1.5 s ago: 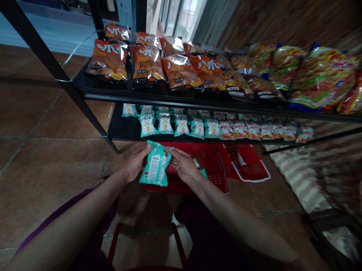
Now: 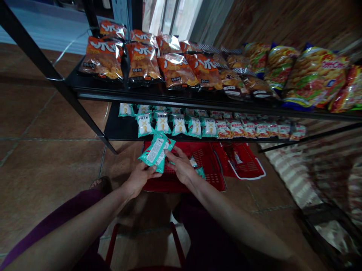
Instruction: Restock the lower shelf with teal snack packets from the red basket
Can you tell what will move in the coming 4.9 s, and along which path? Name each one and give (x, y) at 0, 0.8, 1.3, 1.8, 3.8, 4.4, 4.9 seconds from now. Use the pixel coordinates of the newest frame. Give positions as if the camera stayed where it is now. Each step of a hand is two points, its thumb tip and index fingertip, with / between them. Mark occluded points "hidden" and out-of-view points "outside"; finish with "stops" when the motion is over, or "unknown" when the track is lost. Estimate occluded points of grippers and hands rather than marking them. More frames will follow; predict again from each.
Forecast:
teal snack packet: (157, 151) (160, 151) (151, 155) (139, 152) (124, 120) (125, 117) (125, 116)
left hand: (160, 166)/(159, 162) (153, 172)/(159, 168) (145, 154)/(149, 154) (134, 152)/(135, 151) (122, 125)/(121, 122) (123, 122)/(123, 119) (123, 120)/(123, 118)
right hand: (165, 150)/(169, 147) (159, 159)/(157, 154) (156, 161)/(152, 156) (142, 160)/(144, 156) (125, 130)/(132, 122) (126, 129)/(133, 119) (128, 127)/(133, 118)

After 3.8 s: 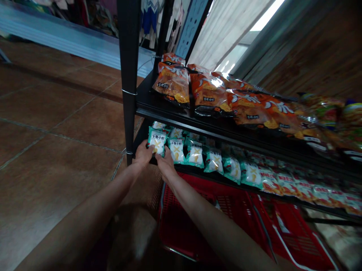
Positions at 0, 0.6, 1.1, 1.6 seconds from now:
right hand: (156, 153)/(164, 145) (156, 151)/(164, 142) (158, 150)/(164, 140) (163, 146)/(164, 136)

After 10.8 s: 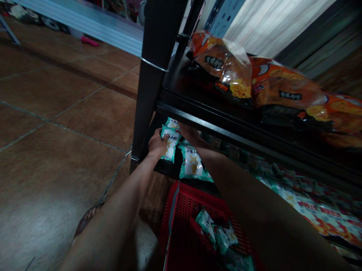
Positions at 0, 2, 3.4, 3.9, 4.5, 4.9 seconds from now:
teal snack packet: (226, 237) (226, 237) (226, 237) (226, 237) (229, 233) (228, 245)
left hand: (167, 135)/(163, 130) (168, 135)/(161, 133) outside outside outside (258, 260)/(229, 234)

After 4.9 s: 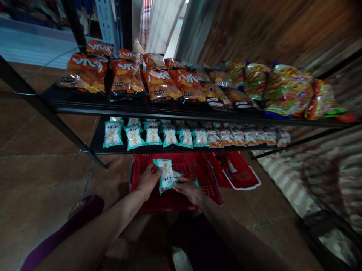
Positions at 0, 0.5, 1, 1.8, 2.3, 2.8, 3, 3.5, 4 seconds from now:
teal snack packet: (167, 175) (161, 174) (159, 168) (148, 166) (149, 178) (146, 175) (145, 177) stops
left hand: (163, 168)/(157, 166) (163, 174)/(158, 165) (150, 170)/(148, 169) (136, 164)/(135, 160) (140, 167)/(140, 167) (135, 164)/(136, 166) (134, 162)/(135, 165) (131, 161)/(131, 162) (129, 160)/(132, 161)
right hand: (174, 183)/(173, 183) (172, 158)/(171, 154) (171, 154)/(170, 158) (163, 168)/(161, 171) (148, 173)/(146, 169) (144, 171)/(146, 169) (142, 171)/(145, 169) (141, 177)/(141, 168) (142, 177)/(142, 168)

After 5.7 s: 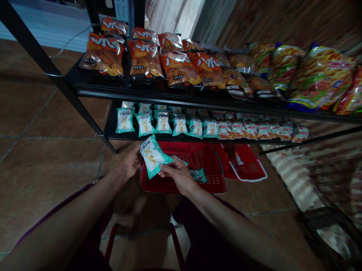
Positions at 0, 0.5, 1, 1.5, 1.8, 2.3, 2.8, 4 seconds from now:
teal snack packet: (153, 157) (150, 155) (148, 153) (150, 152) (153, 151) (152, 149) (159, 157) (157, 147)
right hand: (160, 165)/(163, 164) (159, 170)/(154, 171) (162, 168)/(156, 168) (162, 162)/(166, 163) (163, 163)/(169, 163) (160, 163)/(164, 163) (167, 148)/(168, 149) (163, 151)/(164, 148)

